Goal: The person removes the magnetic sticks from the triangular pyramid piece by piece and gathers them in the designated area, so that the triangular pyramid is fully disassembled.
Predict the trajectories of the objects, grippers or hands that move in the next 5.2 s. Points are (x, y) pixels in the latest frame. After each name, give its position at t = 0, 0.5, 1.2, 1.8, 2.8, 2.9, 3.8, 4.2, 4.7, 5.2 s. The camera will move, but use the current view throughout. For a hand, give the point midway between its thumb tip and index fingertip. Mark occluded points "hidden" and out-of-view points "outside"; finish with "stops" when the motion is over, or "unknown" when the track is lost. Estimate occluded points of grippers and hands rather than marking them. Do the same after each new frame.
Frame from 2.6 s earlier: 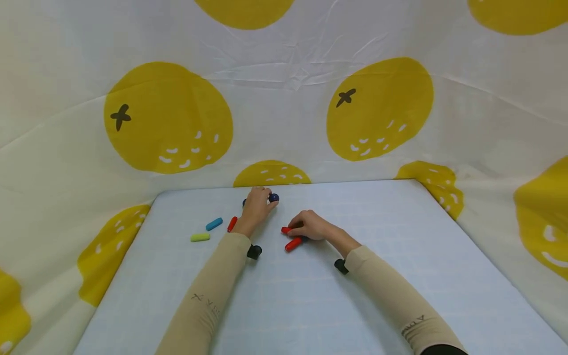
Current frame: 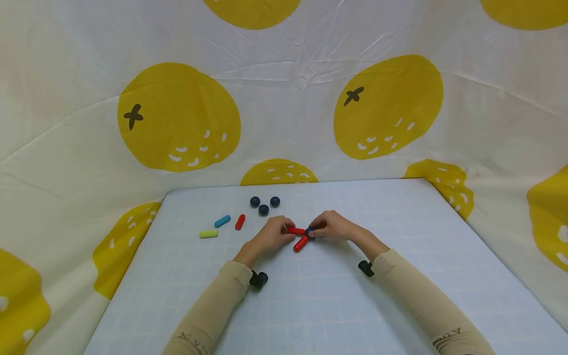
red magnetic stick: (296, 231) (296, 231) (259, 230) (240, 233) stops
red magnetic stick: (301, 244) (301, 243) (299, 241) (298, 240) (297, 237) (297, 236) (296, 235) (297, 237) (292, 243) (253, 248)
left hand: (295, 235) (295, 237) (258, 236) (238, 238) (284, 245) (291, 244) (296, 239) (296, 242) (291, 248) (252, 253)

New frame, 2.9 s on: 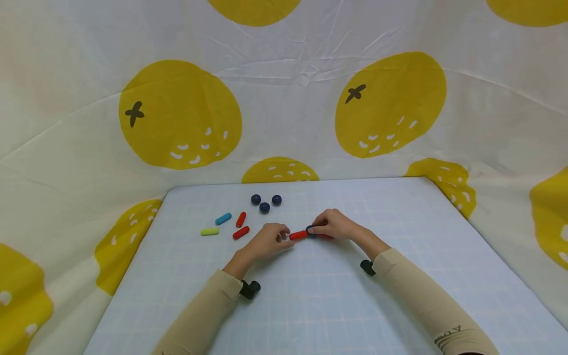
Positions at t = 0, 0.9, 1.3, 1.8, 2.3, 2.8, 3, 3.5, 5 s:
red magnetic stick: (298, 235) (297, 234) (298, 235) (293, 241) (254, 246) (240, 245) (236, 246) stops
red magnetic stick: (325, 237) (325, 238) (324, 238) (324, 238) (322, 238) (321, 241) (318, 245) (311, 246) (298, 236)
left hand: (292, 242) (297, 237) (297, 240) (292, 246) (253, 251) (236, 251) (233, 252) (229, 252) (298, 242)

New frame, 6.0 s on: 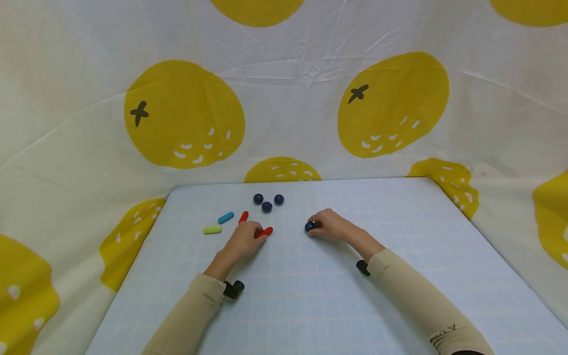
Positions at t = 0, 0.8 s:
dark blue magnetic ball: (310, 227) (297, 204)
right hand: (307, 231) (295, 206)

